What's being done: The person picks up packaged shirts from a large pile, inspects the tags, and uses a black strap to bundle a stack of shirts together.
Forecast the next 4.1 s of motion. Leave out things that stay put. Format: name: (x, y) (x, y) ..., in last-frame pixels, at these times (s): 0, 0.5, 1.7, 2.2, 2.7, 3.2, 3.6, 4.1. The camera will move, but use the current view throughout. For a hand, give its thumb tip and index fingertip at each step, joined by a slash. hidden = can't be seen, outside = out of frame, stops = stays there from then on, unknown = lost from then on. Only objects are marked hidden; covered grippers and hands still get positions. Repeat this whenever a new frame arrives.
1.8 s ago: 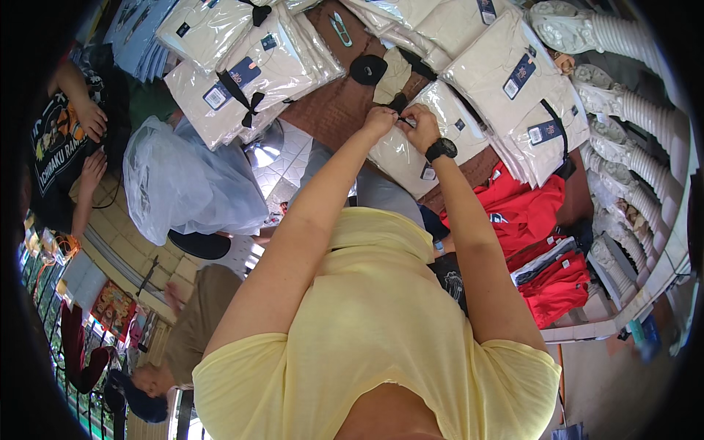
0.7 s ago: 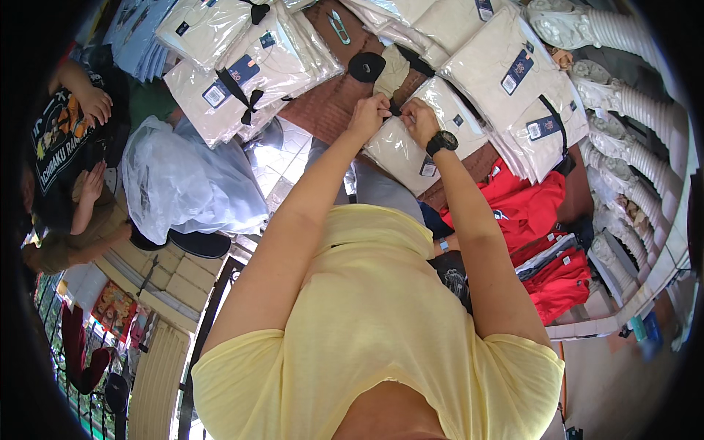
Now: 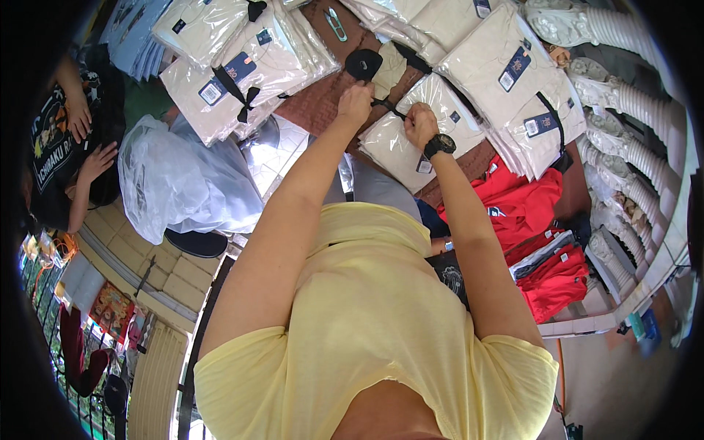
black fabric strap: (391, 107) (372, 106) (416, 134) (416, 134) (416, 134) (417, 135) (417, 135) (425, 143)
teal thread snips: (334, 24) (334, 24) (391, 121) (381, 118) (385, 119) (384, 120) (381, 119) (394, 58)
left hand: (364, 100)/(370, 95) (374, 110)/(377, 104) (383, 107)/(380, 103) (384, 104)/(379, 104) (382, 110)/(380, 107) (382, 112)/(382, 110) (378, 111)/(377, 109) (360, 116)/(355, 103)
right hand: (410, 119)/(412, 118) (365, 68)/(364, 59) (393, 117)/(372, 125) (390, 109)/(372, 119) (394, 108)/(380, 119) (390, 105)/(381, 117) (389, 104)/(378, 122) (383, 71)/(401, 66)

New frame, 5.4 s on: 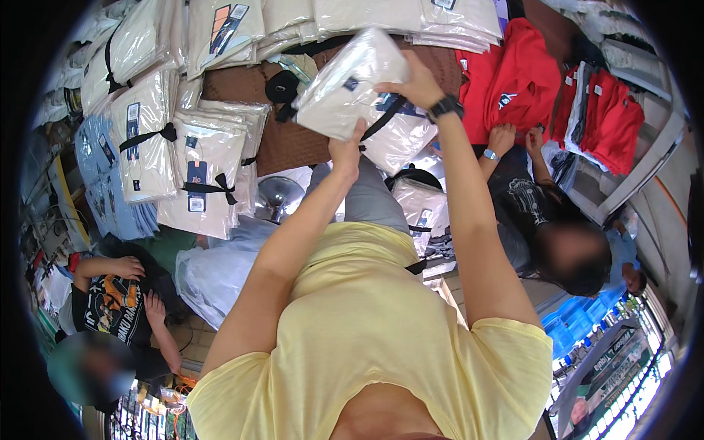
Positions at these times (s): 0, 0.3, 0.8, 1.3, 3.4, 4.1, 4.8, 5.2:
strapped bundle of packaged cream shirts: (365, 97) (372, 106) (378, 104) (370, 143) (408, 223) stops
black fabric strap: (383, 119) (379, 108) (380, 110) (376, 149) (405, 231) (410, 236) stops
left hand: (365, 121)/(355, 118) (353, 145)/(333, 131) (350, 91)/(325, 81) (340, 138)/(324, 118) (421, 202)/(420, 174) (433, 205)/(421, 184) (402, 215)/(378, 185) (400, 219)/(376, 187)
right hand: (380, 88)/(396, 57) (405, 107)/(436, 97) (407, 109)/(425, 119) (410, 155)/(407, 153) (422, 251)/(409, 242) unknown

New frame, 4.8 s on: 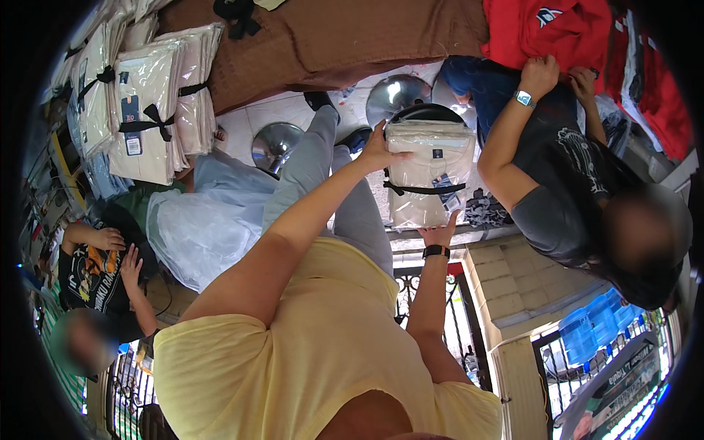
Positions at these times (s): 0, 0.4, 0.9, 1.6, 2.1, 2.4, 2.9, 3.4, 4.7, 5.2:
strapped bundle of packaged cream shirts: (429, 174) (428, 177) (413, 167) stops
black fabric strap: (424, 189) (422, 191) (408, 187) stops
packaged cream shirts with navy and orange tags: outside outside outside outside hidden outside (267, 33) outside (358, 13) (360, 14)
left hand: (412, 159)/(382, 120) (409, 164)/(381, 123) (378, 157)/(352, 117) outside outside (161, 11)/outside (242, 56)/(248, 32) (280, 16)/outside (330, 29)/(305, 28) (328, 30)/(308, 24)
right hand: (460, 212)/(441, 212) (461, 220)/(451, 224) (431, 208)/(475, 199) (302, 75)/(354, 28) (253, 50)/(296, 8) outside (361, 1)/(369, 2) (383, 2)/outside (392, 23)/(425, 9) (393, 25)/(424, 13)

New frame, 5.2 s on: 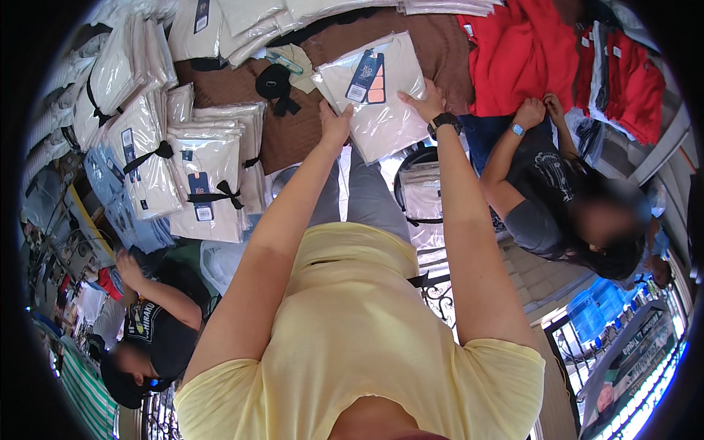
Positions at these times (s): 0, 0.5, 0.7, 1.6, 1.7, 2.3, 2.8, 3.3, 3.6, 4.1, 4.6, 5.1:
packaged cream shirts with navy and orange tags: (376, 95) (376, 82) (378, 82) (357, 72) (359, 71) (322, 93) (324, 92) (333, 177) (342, 184) (375, 88) (375, 77) (362, 74)
left hand: (349, 105)/(330, 97) (344, 80)/(331, 58) (338, 74)/(326, 65) (307, 87)/(310, 80) (299, 92)/(305, 84) (224, 111)/(233, 94) (247, 66)/(272, 58) (292, 171)/(300, 164) (319, 202)/(319, 187) (346, 103)/(325, 80) (251, 71)/(236, 71) (212, 60)/(207, 64)
right hand: (398, 96)/(420, 77) (401, 94)/(427, 79) (407, 87)/(424, 80) (410, 59)/(405, 44) (418, 54)/(407, 39) (422, 45)/(402, 20) (402, 62)/(391, 51) (370, 188)/(375, 166) (378, 198)/(383, 182) (408, 94)/(420, 81) (404, 90)/(435, 64) (355, 108)/(374, 73)

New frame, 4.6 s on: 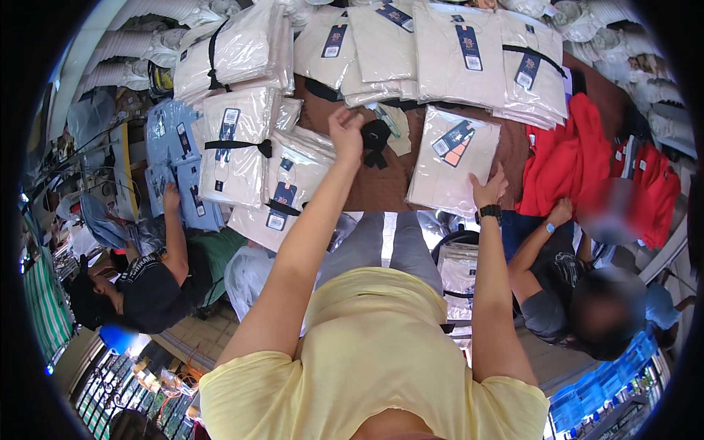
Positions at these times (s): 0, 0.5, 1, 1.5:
left hand: (362, 116)/(347, 108) (321, 86)/(314, 87) (326, 70)/(328, 71) (347, 92)/(331, 93)
right hand: (472, 178)/(501, 164) (434, 183)/(459, 160) (433, 184)/(458, 163) (432, 177)/(455, 157)

